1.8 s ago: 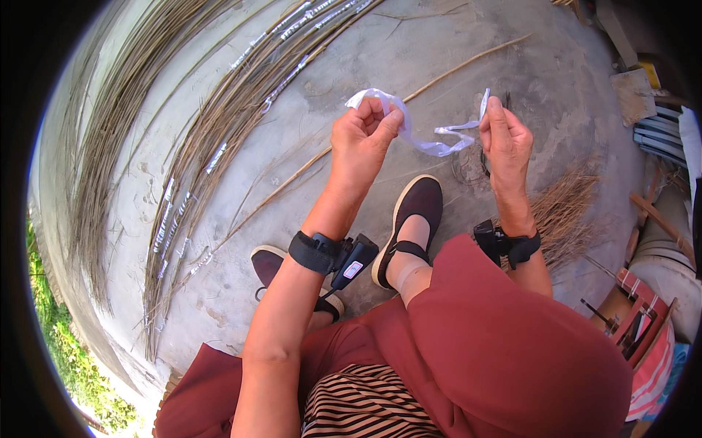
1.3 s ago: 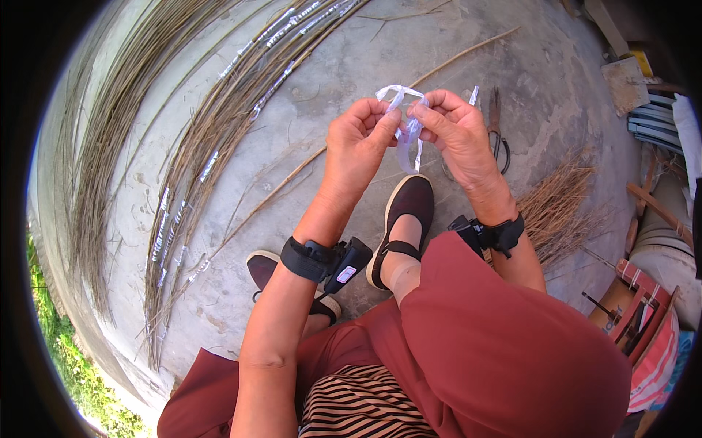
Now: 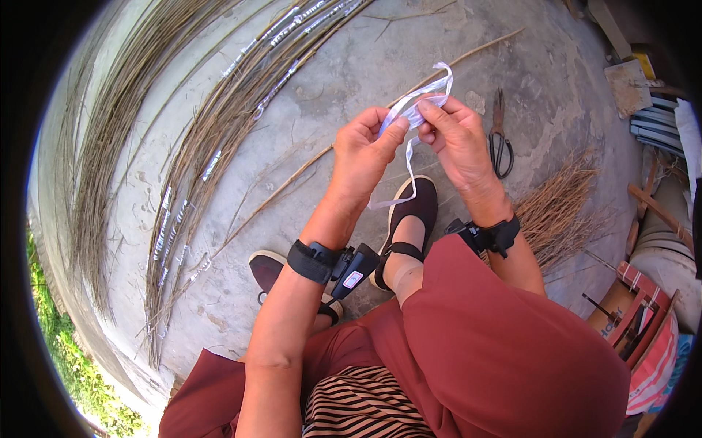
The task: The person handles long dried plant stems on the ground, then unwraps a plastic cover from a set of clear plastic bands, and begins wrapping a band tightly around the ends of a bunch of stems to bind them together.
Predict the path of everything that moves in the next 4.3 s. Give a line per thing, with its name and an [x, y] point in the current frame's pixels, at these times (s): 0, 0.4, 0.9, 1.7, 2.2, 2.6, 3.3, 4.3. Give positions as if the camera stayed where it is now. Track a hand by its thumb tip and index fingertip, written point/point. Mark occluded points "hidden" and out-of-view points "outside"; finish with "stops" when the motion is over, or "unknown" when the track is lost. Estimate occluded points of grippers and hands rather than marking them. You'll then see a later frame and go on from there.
translucent lilac plastic band: [408, 118] [413, 118] [411, 123] [409, 134] [418, 130] [436, 118] [427, 94] [411, 125]
left hand: [407, 122]/[404, 122] [407, 123]/[406, 127] [401, 129]/[395, 128] [403, 140]/[400, 136] [382, 143]/[386, 138] [376, 139]/[376, 145] [258, 123]/[257, 136] [389, 135]/[381, 146]
right hand: [426, 104]/[416, 103] [447, 92]/[438, 93] [476, 76]/[463, 78] [415, 110]/[408, 112] [428, 97]/[422, 97] [491, 75]/[482, 71] [524, 71]/[515, 68] [481, 69]/[468, 74]

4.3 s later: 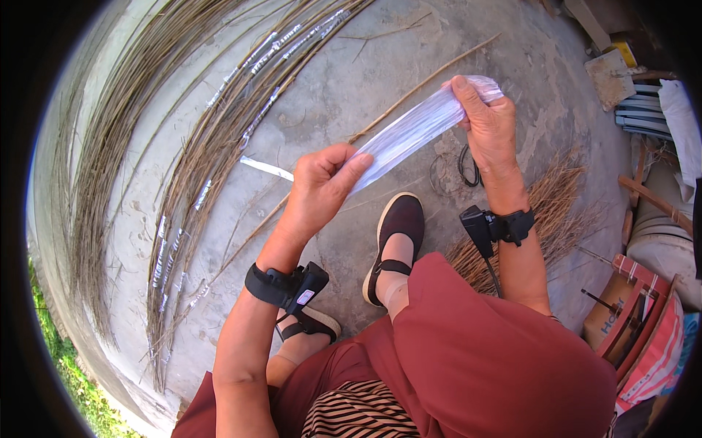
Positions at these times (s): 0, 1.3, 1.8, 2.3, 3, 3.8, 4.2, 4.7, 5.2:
translucent lilac plastic band: [389, 148] [380, 157] [382, 156] [375, 175] [375, 204] [372, 203] [366, 213] stops
left hand: [368, 160]/[363, 170] [390, 145]/[388, 150] [373, 148]/[379, 154] [361, 143]/[367, 150] [356, 129]/[364, 130] [363, 131]/[368, 135] [369, 138]/[369, 140] [372, 136]/[381, 140] [349, 126]/[363, 133]
right hand: [454, 85]/[443, 91] [390, 128]/[386, 131] [411, 101]/[407, 109] [384, 139]/[380, 140] [377, 150]/[375, 146] [375, 151]/[372, 151] [382, 137]/[377, 134] [385, 137]/[376, 138] [393, 130]/[385, 129]

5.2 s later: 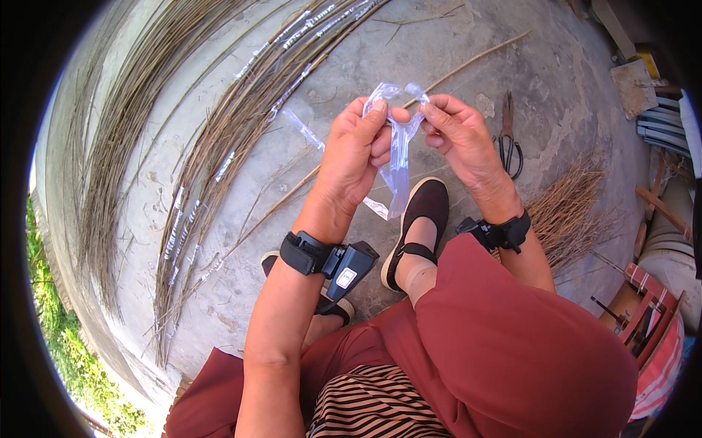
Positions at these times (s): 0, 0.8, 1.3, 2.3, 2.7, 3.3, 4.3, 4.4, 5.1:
translucent lilac plastic band: [398, 192] [263, 126] [209, 158] [311, 172] [311, 171] [303, 122] [235, 153] [248, 153] [375, 170]
narrow lilac plastic band: [418, 115] [479, 144] [514, 154] [528, 198] stops
narrow lilac plastic band: hidden hidden hidden hidden hidden [464, 138] [509, 158] stops
left hand: [386, 102]/[399, 111] [140, 121]/[138, 127] [103, 140]/[106, 141] [418, 121]/[421, 125] [412, 120]/[416, 120] [240, 74]/[247, 75] [180, 77]/[194, 72] [221, 61]/[239, 57] [315, 79]/[337, 82]
right hand: [429, 110]/[420, 109] [576, 161]/[573, 162] [579, 180]/[579, 180] [436, 120]/[427, 118] [423, 128]/[415, 125] [538, 129]/[535, 134] [589, 170]/[587, 166] [565, 155]/[561, 146] [397, 173]/[388, 182]

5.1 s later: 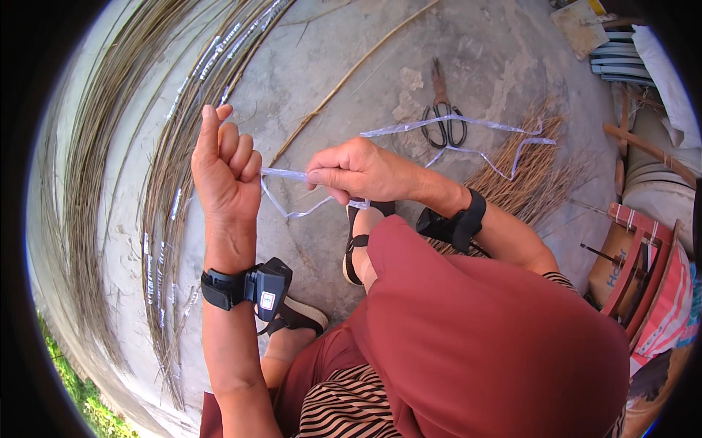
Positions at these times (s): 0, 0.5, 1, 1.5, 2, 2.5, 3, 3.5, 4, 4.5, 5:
translucent lilac plastic band: [291, 175] [308, 181] [475, 103] [402, 138] [286, 185] [296, 151] [299, 143] [314, 127] [316, 121] [283, 144] [278, 159]
thin bunch of long dried stems: [298, 131] [298, 131] [298, 131] [254, 188] [254, 157] [273, 159] [282, 157] [286, 152] [290, 145] [295, 153] [290, 150]
left hand: [214, 106]/[236, 101] [234, 123]/[258, 133] [113, 174]/[122, 174] [239, 227]/[227, 220] [234, 201]/[226, 208] [232, 201]/[228, 230] [246, 196]/[252, 201] [276, 170]/[271, 172] [276, 160]/[277, 159] [282, 161]/[284, 163] [284, 161]/[292, 141]
right hand: [312, 172]/[310, 182] [314, 190]/[319, 201] [567, 38]/[555, 29] [405, 85]/[394, 90] [281, 194]/[287, 203] [274, 166]/[265, 154] [272, 159]/[268, 164] [286, 140]/[282, 148] [300, 126]/[293, 139] [292, 146]/[292, 167] [288, 162]/[284, 171]

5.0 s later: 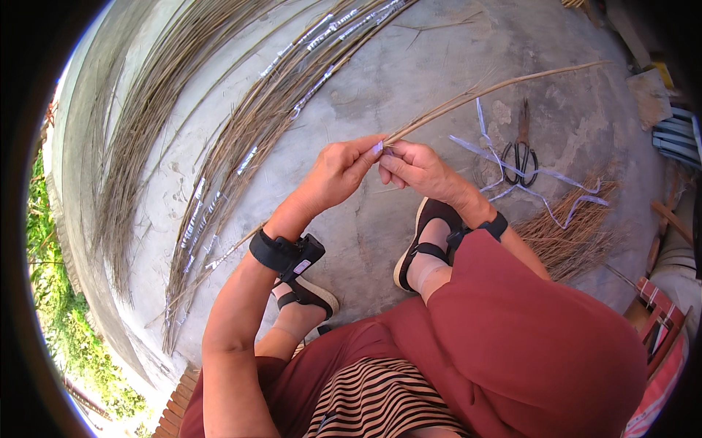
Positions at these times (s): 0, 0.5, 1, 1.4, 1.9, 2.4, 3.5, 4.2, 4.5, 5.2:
translucent lilac plastic band: [378, 149] [380, 133] [384, 158] [405, 149] [424, 111] [453, 156] [432, 172] [397, 150] [399, 150] [379, 76]
thin bunch of long dried stems: [384, 145] [394, 149] [389, 146] [381, 145] [398, 181] [386, 161] [388, 160] [397, 171] [402, 170] [401, 177]
left hand: [387, 153]/[395, 137] [386, 153]/[390, 137] [383, 151]/[392, 139] [375, 156]/[385, 138] [389, 187]/[400, 173] [381, 167]/[387, 157] [380, 167]/[386, 155] [387, 181]/[397, 159] [388, 184]/[402, 161] [384, 191]/[402, 170]
right hand: [387, 155]/[378, 162] [391, 146]/[379, 150] [391, 158]/[384, 169] [419, 156]/[422, 179] [467, 20]/[442, 21] [454, 179]/[453, 184] [435, 176]/[442, 199] [393, 102]/[391, 130] [394, 106]/[388, 132] [401, 67]/[399, 71]

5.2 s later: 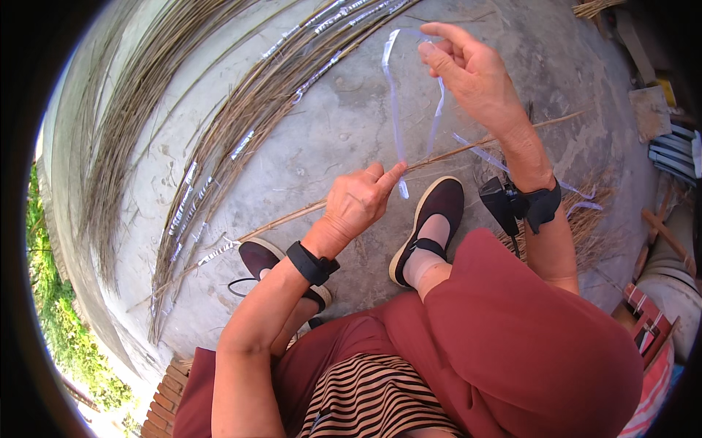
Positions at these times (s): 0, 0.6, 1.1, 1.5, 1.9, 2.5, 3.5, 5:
translucent lilac plastic band: [389, 66] [361, 80] [400, 188] [397, 185] [396, 186] [396, 184] [400, 162] [395, 90]
thin bunch of long dried stems: [403, 171] [393, 148] [397, 150] [394, 150] [396, 152] [395, 148] [400, 141] [402, 159]
left hand: [383, 185]/[403, 164] [381, 154]/[391, 139] [386, 153]/[394, 141] [378, 149]/[389, 144] [377, 147]/[385, 144] [384, 151]/[387, 142] [393, 149]/[400, 140] [396, 167]/[401, 163]
right hand: [417, 58]/[412, 62] [410, 150]/[403, 136] [408, 139]/[399, 166] [403, 133]/[395, 167] [393, 157]/[393, 177] [400, 148]/[396, 174] [406, 158]/[408, 175] [475, 13]/[452, 7]

